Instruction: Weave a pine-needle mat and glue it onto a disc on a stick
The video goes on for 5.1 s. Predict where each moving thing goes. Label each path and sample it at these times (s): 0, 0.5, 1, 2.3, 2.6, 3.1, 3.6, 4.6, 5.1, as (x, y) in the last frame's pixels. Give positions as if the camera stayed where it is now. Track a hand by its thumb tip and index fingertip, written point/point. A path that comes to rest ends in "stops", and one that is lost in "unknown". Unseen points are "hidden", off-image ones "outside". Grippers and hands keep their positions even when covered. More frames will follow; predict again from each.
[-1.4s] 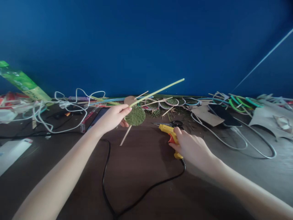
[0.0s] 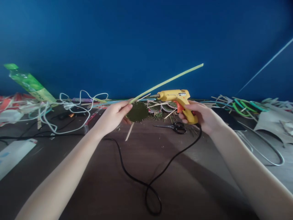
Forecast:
pine-needle disc on a stick: (137, 112) (145, 118) (146, 120) (147, 122) (147, 123) (146, 121) (146, 120) (144, 117) (143, 114)
long light green strip: (166, 81) (197, 86) (202, 91) (199, 99) (199, 98) (197, 92) (198, 90) (194, 84) (195, 68)
yellow hot glue gun: (179, 99) (180, 103) (183, 106) (182, 106) (182, 106) (185, 105) (186, 104) (186, 105) (172, 118)
left hand: (133, 105)/(135, 108) (139, 112)/(134, 119) (142, 114)/(136, 121) (144, 116)/(139, 124) (143, 116)/(139, 123) (142, 115)/(138, 122) (141, 114)/(136, 121) (140, 111)/(135, 119) (139, 107)/(134, 114)
right hand: (184, 106)/(179, 107) (182, 110)/(177, 112) (180, 110)/(179, 113) (179, 112)/(179, 116) (180, 112)/(182, 116) (181, 111)/(185, 117) (183, 111)/(183, 113) (185, 111)/(187, 116) (168, 120)/(166, 124)

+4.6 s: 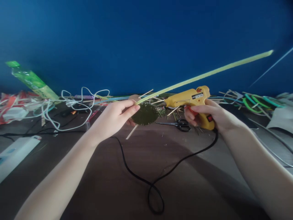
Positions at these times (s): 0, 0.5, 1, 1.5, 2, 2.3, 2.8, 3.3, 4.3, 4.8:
pine-needle disc on a stick: (145, 114) (144, 110) (149, 118) (155, 129) (155, 126) (155, 124) (154, 120) (158, 120) (162, 140) (147, 131)
long light green strip: (202, 76) (204, 56) (202, 71) (203, 92) (217, 100) (217, 101) (208, 114) (207, 121) (204, 124) (170, 91)
yellow hot glue gun: (192, 100) (175, 115) (166, 124) (170, 135) (170, 135) (170, 135) (170, 135) (170, 135) (170, 135) (162, 125)
left hand: (140, 107)/(136, 116) (139, 103)/(135, 111) (144, 111)/(139, 118) (153, 121)/(150, 128) (152, 118)/(149, 126) (151, 116)/(149, 124) (149, 114)/(151, 117) (153, 112)/(156, 114) (158, 131)/(158, 133) (141, 123)/(140, 127)
right hand: (190, 107)/(192, 113) (171, 117)/(169, 122) (163, 128)/(165, 124) (181, 109)/(172, 99) (184, 107)/(178, 109) (184, 108)/(176, 109) (177, 113)/(172, 112) (169, 117)/(171, 110) (167, 129)/(159, 127) (163, 124)/(165, 124)

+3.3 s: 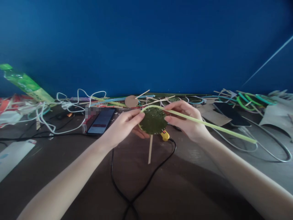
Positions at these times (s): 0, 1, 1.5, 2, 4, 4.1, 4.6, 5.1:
pine-needle disc on a stick: (153, 121) (157, 141) (142, 132) (139, 128) hidden (136, 127) stops
long light green strip: (199, 121) (197, 124) (164, 93) (163, 89) hidden (162, 94) stops
yellow hot glue gun: (165, 134) (165, 134) (159, 125) (158, 124) (164, 108) stops
left hand: (147, 113)/(151, 115) (153, 132)/(154, 134) (137, 125)/(136, 128) (131, 121)/(130, 123) unknown
right hand: (163, 118)/(165, 111) (162, 130)/(154, 128) (159, 124)/(161, 124) (160, 132)/(160, 127) (168, 119)/(165, 119) (168, 119)/(165, 119) (169, 119)/(166, 118) (170, 118)/(167, 118)

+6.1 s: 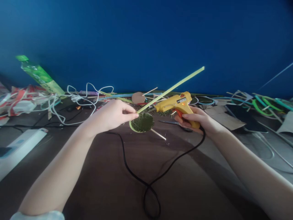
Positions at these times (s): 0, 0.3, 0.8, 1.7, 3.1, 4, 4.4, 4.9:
pine-needle disc on a stick: (141, 122) (141, 123) (140, 123) hidden (150, 124) (158, 135) (157, 133) (158, 129)
long light green strip: (169, 90) (169, 90) (166, 90) hidden (173, 79) (206, 108) (211, 118) (207, 123)
yellow hot glue gun: (179, 103) (179, 104) (179, 105) (179, 106) (168, 126) (160, 123) stops
right hand: (182, 116)/(176, 113) (182, 116)/(176, 114) (182, 117)/(178, 116) (182, 118)/(179, 116) (165, 127)/(179, 135) (175, 119)/(169, 118) (175, 122)/(174, 121) (177, 123)/(177, 121)

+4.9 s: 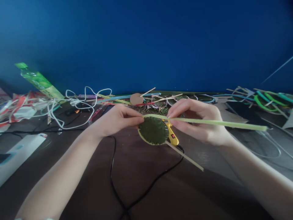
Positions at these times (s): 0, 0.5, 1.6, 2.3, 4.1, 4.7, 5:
pine-needle disc on a stick: (153, 130) (153, 128) (156, 153) (157, 160) (144, 134) (141, 129) (146, 135)
long light green strip: (204, 122) (199, 125) (188, 131) (183, 133) (162, 107) (160, 103) (169, 111)
yellow hot glue gun: (171, 133) (171, 133) (171, 133) (171, 133) (176, 97) (189, 98) (182, 106)
left hand: (144, 121)/(148, 125) (144, 119)/(145, 122) (155, 139)/(157, 142) (157, 148)/(153, 154) (142, 125)/(141, 127) (137, 121)/(136, 122) (143, 127)/(143, 128)
right hand: (172, 122)/(171, 121) (170, 123)/(171, 122) (161, 143)/(163, 140) (161, 150)/(161, 146) (178, 104)/(182, 98) (190, 103)/(185, 107) (187, 113)/(184, 121)

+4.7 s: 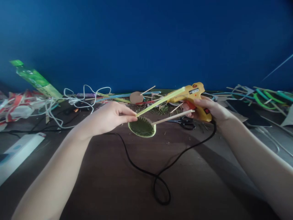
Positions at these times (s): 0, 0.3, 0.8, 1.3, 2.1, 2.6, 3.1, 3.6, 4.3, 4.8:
pine-needle disc on a stick: (142, 127) (147, 133) (150, 136) (151, 137) (150, 136) (149, 136) (148, 135) stops
long light green strip: (161, 101) (170, 108) (178, 109) (179, 110) (178, 110) (178, 111) (176, 111) (175, 107) stops
yellow hot glue gun: (190, 95) (184, 103) (184, 103) (184, 102) (185, 102) (185, 103) (187, 103) (187, 105) stops
left hand: (138, 119)/(136, 120) (143, 124)/(144, 126) (146, 127)/(147, 129) (146, 128)/(149, 130) (145, 127)/(148, 129) (146, 127)/(148, 128) (145, 126)/(147, 128) (144, 126)/(145, 126) stops
right hand: (191, 100)/(186, 104) (188, 110)/(186, 119) (187, 112)/(186, 122) (187, 112)/(187, 122) (189, 111)/(188, 121) (191, 112)/(189, 120) (192, 112)/(190, 120) (193, 112)/(192, 121) (195, 112)/(193, 121) (196, 113)/(191, 120)

